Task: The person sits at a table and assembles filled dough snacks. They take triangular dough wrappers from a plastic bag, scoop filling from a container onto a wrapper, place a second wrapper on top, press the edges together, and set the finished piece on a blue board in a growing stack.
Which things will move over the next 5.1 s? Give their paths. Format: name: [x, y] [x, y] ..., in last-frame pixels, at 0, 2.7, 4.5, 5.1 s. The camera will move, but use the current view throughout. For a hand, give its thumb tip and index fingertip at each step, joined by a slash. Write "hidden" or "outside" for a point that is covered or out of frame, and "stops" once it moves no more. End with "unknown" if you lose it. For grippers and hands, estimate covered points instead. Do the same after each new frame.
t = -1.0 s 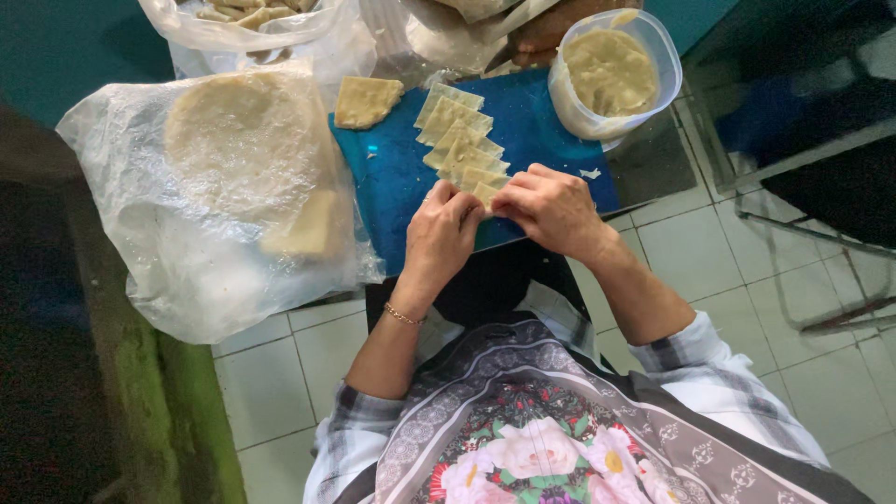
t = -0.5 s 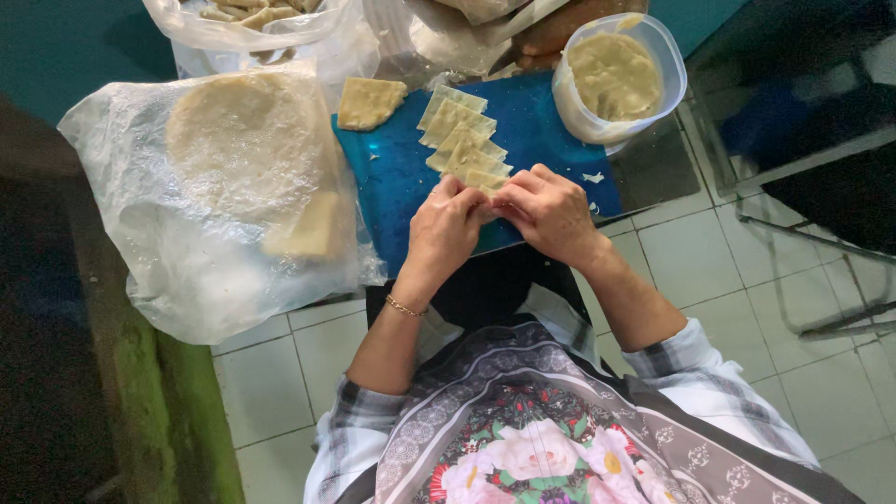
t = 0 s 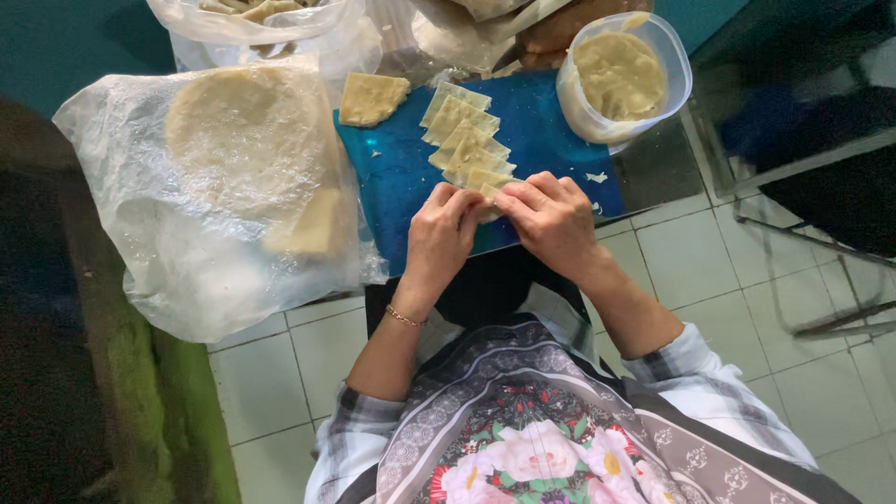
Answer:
thin dough wrapper: [486, 181] [486, 181] [486, 181] [489, 199]
left hand: [481, 207]/[477, 195] [466, 222]/[465, 213] [462, 219]/[451, 211] [456, 204]/[448, 208]

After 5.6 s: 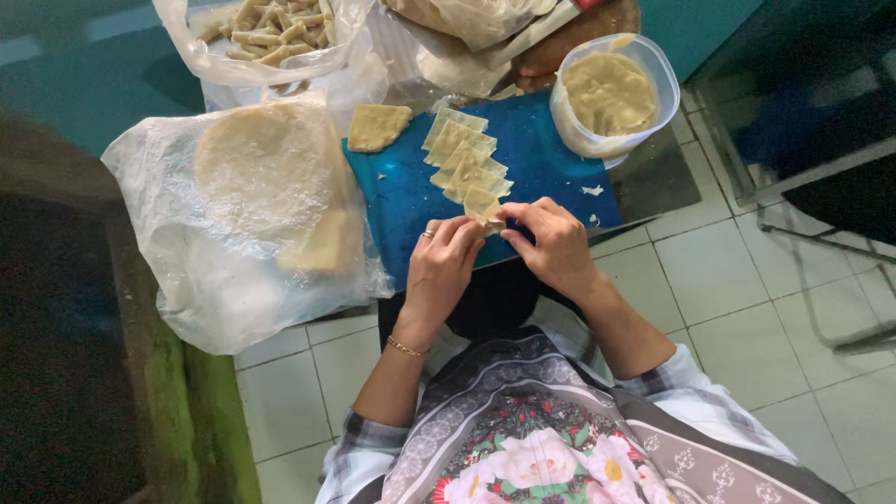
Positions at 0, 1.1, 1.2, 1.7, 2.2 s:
thin dough wrapper: [483, 211] [480, 223] [480, 224] [485, 236] [487, 237]
left hand: [479, 238]/[476, 228] [476, 237]/[477, 232] [479, 242]/[480, 235] [483, 247]/[479, 244] [487, 253]/[486, 249]
right hand: [503, 233]/[501, 211] [489, 237]/[491, 229] [491, 238]/[490, 230] [491, 249]/[498, 243] [495, 246]/[503, 238]

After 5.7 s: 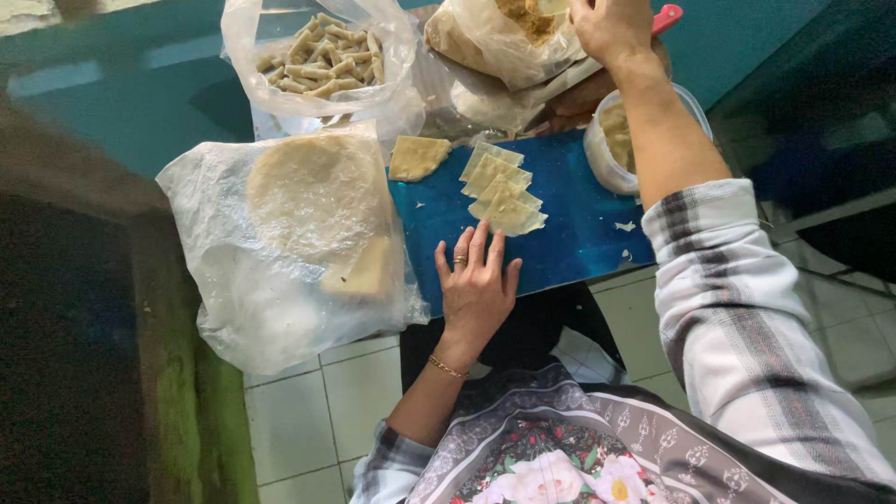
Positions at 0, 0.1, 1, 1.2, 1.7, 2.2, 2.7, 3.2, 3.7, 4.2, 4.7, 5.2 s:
thin dough wrapper: [512, 216] [512, 216] [512, 216] [512, 216] [512, 216] [512, 216] [515, 216] [515, 217] [511, 213] [509, 210] [514, 214] [512, 243]
small plastic spoon: hidden [551, 8] [524, 207] [524, 209] [546, 140] hidden hidden hidden hidden hidden hidden hidden
left hand: [516, 261]/[499, 231] [516, 259]/[498, 231] [501, 233]/[502, 214] [494, 239]/[497, 219] [480, 232]/[474, 221] [487, 228]/[478, 226] [498, 228]/[493, 224] [499, 227]/[495, 218] [498, 222]/[498, 219] [494, 220]/[492, 216] [497, 226]/[496, 220] [500, 258]/[497, 252]

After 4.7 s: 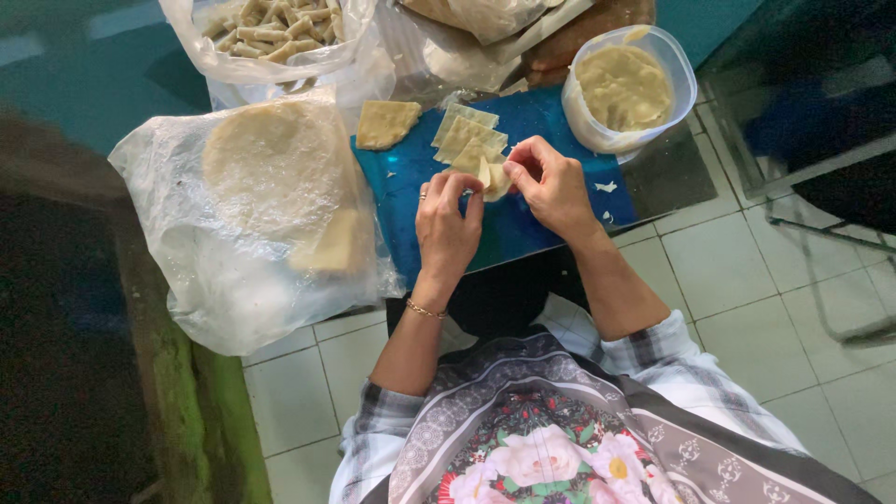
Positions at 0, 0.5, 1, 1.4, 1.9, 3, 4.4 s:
thin dough wrapper: [493, 179] [491, 210] [491, 208] [489, 202] [483, 224] [488, 222] hidden
left hand: [478, 193]/[477, 187] [482, 226]/[479, 221] [487, 233]/[487, 222] [483, 216]/[479, 216] [483, 232]/[478, 233] [489, 237]/[491, 231] [464, 195]/[461, 187]
right hand: [507, 164]/[513, 161] [500, 210]/[506, 205] [500, 239]/[491, 212] [497, 232]/[488, 212] [494, 238]/[500, 231] [502, 227]/[502, 221] [437, 46]/[430, 33]

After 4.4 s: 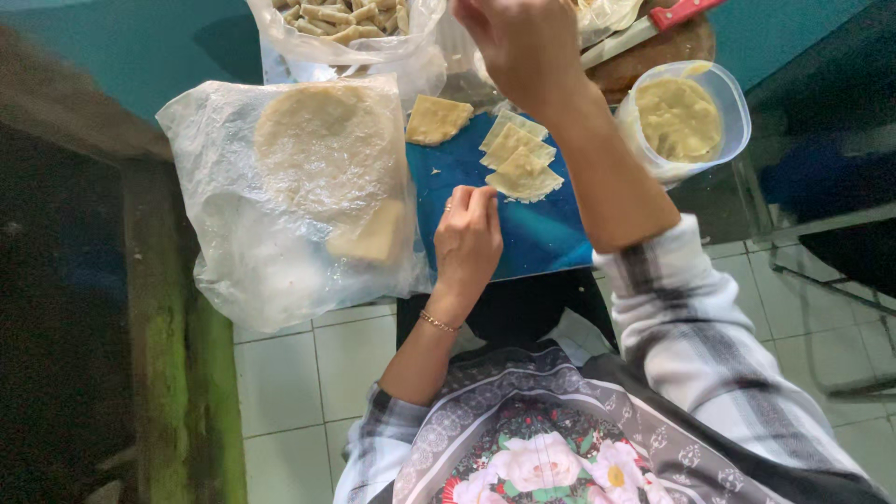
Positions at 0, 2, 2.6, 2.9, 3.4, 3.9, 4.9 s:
thin dough wrapper: [524, 179] [524, 179] [524, 179] [524, 179] [524, 179] [524, 179] [548, 207]
small plastic spoon: hidden outside [534, 198] [535, 204] [548, 187] outside hidden
left hand: [494, 202]/[493, 193] [503, 221]/[495, 219] [498, 214]/[502, 203] [502, 232]/[518, 211] [490, 226]/[492, 214] [502, 230]/[490, 229] [513, 229]/[514, 221]
right hand: [495, 52]/[490, 39] outside [557, 194]/[555, 188] [567, 213]/[546, 193] [574, 186]/[564, 178] outside [535, 232]/[539, 205]

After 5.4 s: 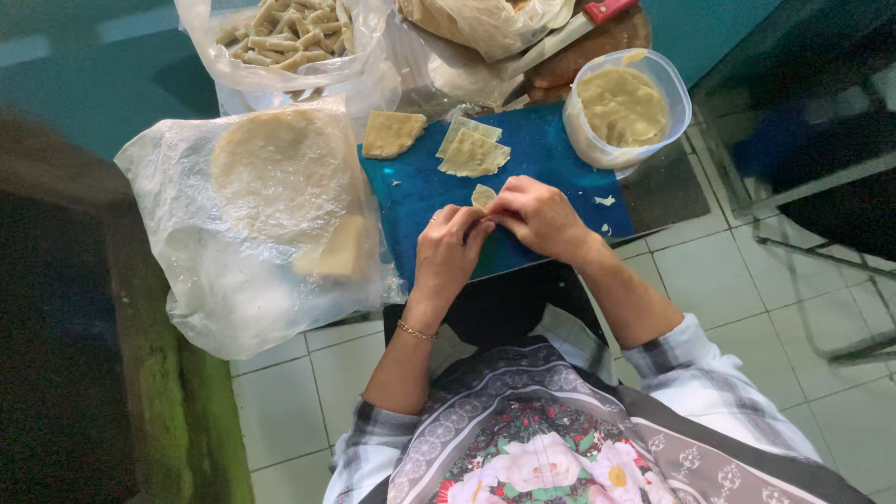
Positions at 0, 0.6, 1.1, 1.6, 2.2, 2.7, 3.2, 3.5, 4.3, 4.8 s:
thin dough wrapper: [473, 155] [473, 155] [473, 155] [473, 155] [473, 155] [473, 155] [473, 155] [478, 152] [486, 200] [489, 203]
left hand: [491, 222]/[483, 219] [487, 227]/[484, 228] [480, 215]/[474, 216] [488, 222]/[485, 221] [489, 220]/[487, 217] [461, 206]/[465, 197] [468, 202]/[467, 191] [460, 174]/[453, 169] [464, 212]/[457, 207] [472, 213]/[465, 215]
right hand: [494, 220]/[494, 212] [496, 225]/[496, 222] [496, 223]/[493, 216] [494, 220]/[494, 212] [500, 218]/[498, 209] [491, 206]/[491, 187] [423, 23]/[425, 19] [508, 147]/[522, 138] [524, 150]/[528, 145] outside

